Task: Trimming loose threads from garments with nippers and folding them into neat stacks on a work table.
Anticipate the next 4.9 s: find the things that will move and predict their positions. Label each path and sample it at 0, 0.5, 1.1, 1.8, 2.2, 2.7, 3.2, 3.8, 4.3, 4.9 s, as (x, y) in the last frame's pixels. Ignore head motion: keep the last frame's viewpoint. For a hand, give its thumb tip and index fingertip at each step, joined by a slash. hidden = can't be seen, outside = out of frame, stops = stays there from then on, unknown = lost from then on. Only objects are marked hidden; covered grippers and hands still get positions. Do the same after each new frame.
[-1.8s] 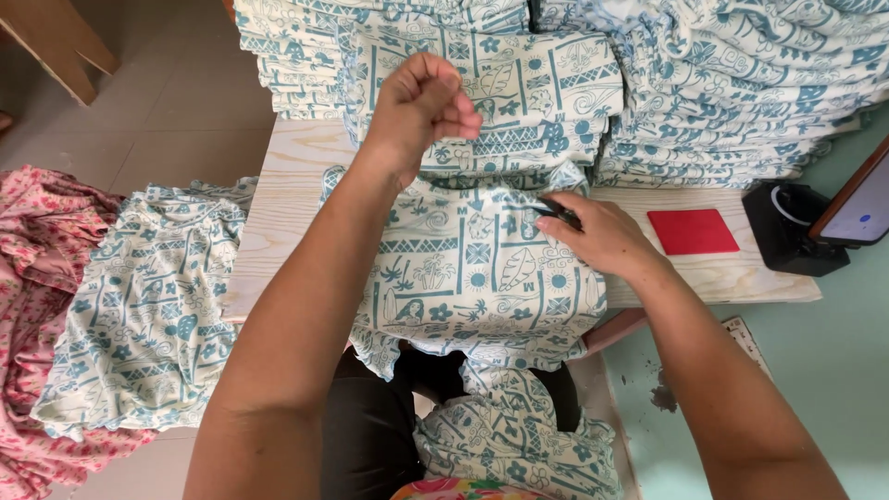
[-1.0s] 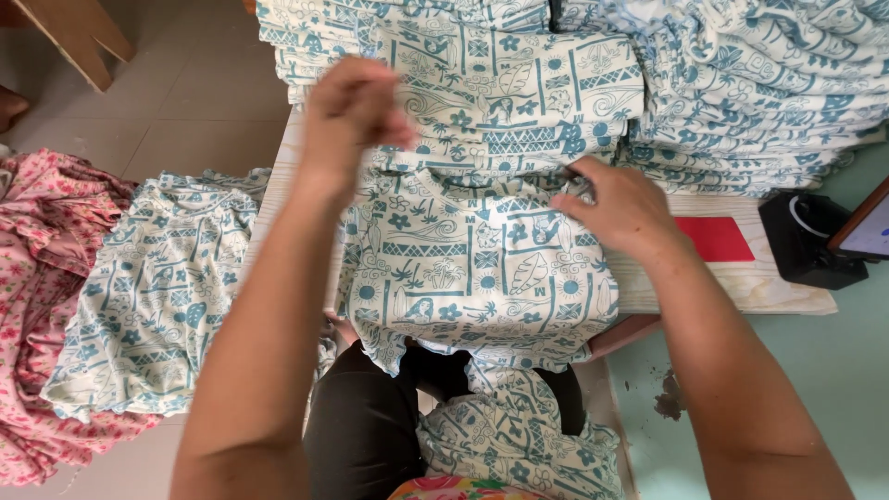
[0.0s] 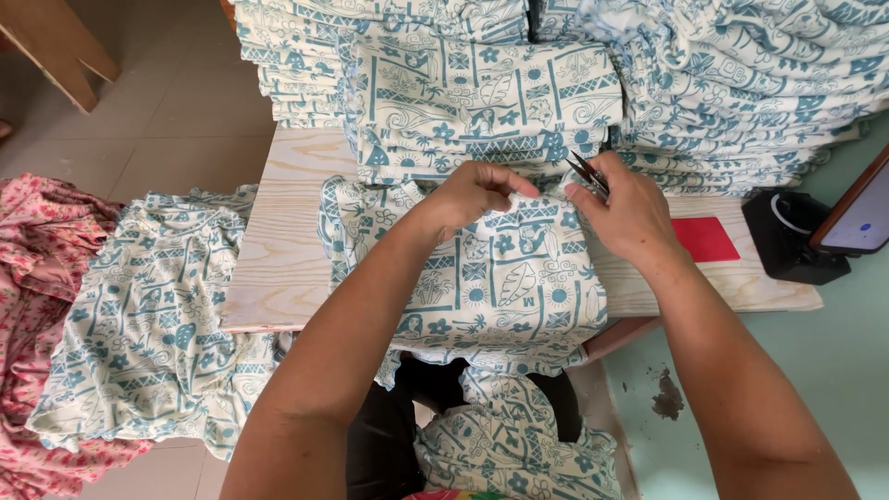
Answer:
black thread nippers: (589, 174) (559, 195) (578, 172) (576, 195) (684, 245) (708, 266) stops
white and teal printed pants: (514, 442) (514, 442) (514, 442) (514, 442) (514, 442) (514, 442) (514, 442) (508, 466) (619, 495) (668, 483)
white and teal printed shirt: (475, 271) (476, 273) (475, 273) (478, 273) (466, 271) (464, 275) (460, 275) (464, 292) stops
left hand: (510, 207)/(537, 190) (513, 215)/(535, 180) (531, 193)/(538, 185) (531, 183)/(527, 179) (258, 183)/(274, 160) (387, 256)/(376, 224) (359, 271)/(366, 243) (457, 435)/(461, 434) (493, 479)/(492, 449) (676, 411)/(694, 396)
right hand: (575, 189)/(583, 181) (531, 205)/(533, 208) (546, 183)/(549, 191) (560, 200)/(569, 198) (681, 242)/(690, 236) (557, 206)/(550, 209) (505, 229)/(504, 218) (543, 472)/(543, 469) outside/(766, 478) outside

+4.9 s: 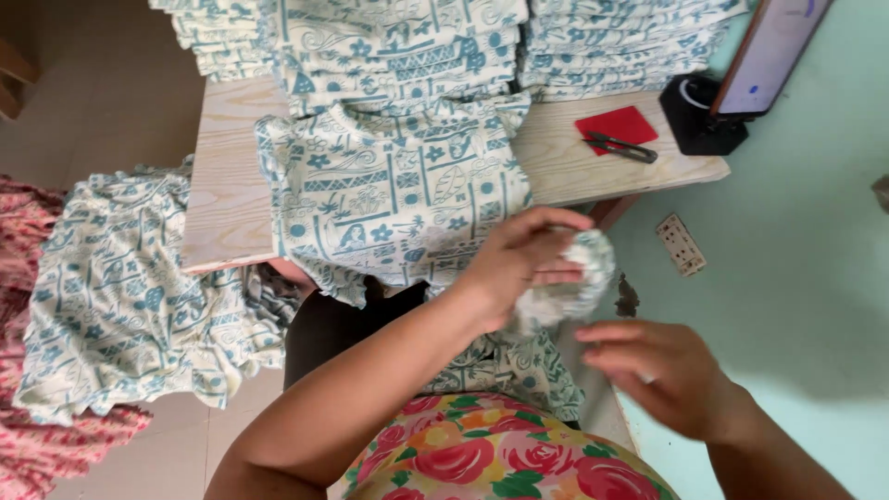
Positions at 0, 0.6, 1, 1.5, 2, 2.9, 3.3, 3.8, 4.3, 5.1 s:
white and teal printed pants: (563, 289) (819, 213) (782, 270) (729, 265) (722, 240) (709, 291) (669, 294) (634, 265) (633, 256) (872, 242)
left hand: (568, 236)/(583, 224) (714, 166)/(882, 102) (716, 315)/(761, 317) (672, 194)/(657, 183) (631, 202)/(658, 174) (654, 243)/(716, 238) (712, 271)/(716, 227) (697, 220)/(722, 191) (641, 186)/(666, 164) (649, 306)/(705, 306)
right hand: (606, 352)/(586, 345) outside (863, 306)/(835, 285) (882, 267)/(875, 258) (877, 233)/(879, 219) (811, 251)/(816, 244) (663, 307)/(674, 298) (652, 303)/(649, 293) (661, 309)/(673, 316) (833, 332)/(841, 310)

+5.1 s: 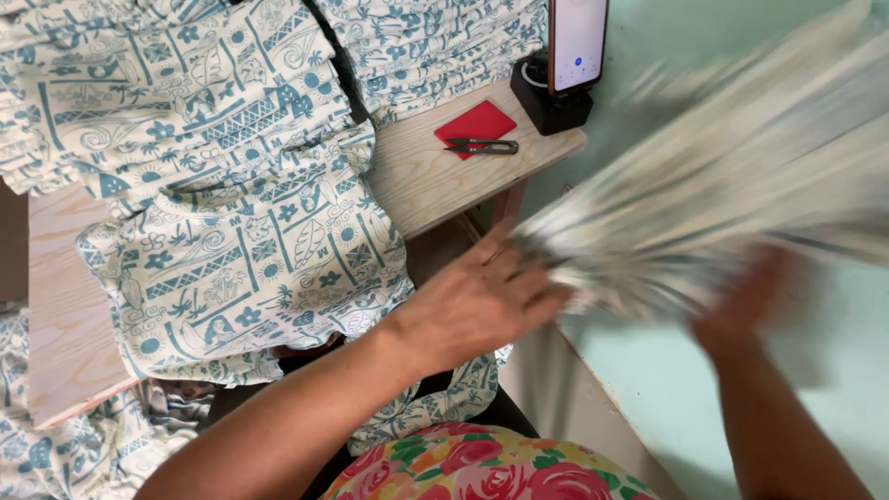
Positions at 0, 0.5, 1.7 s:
white and teal printed pants: (694, 194) (583, 343) (350, 291)
left hand: (505, 326)/(550, 314) (505, 271)/(575, 274) outside/(79, 140)
right hand: (708, 273)/(708, 250) (625, 307)/(614, 298) (570, 341)/(549, 332)

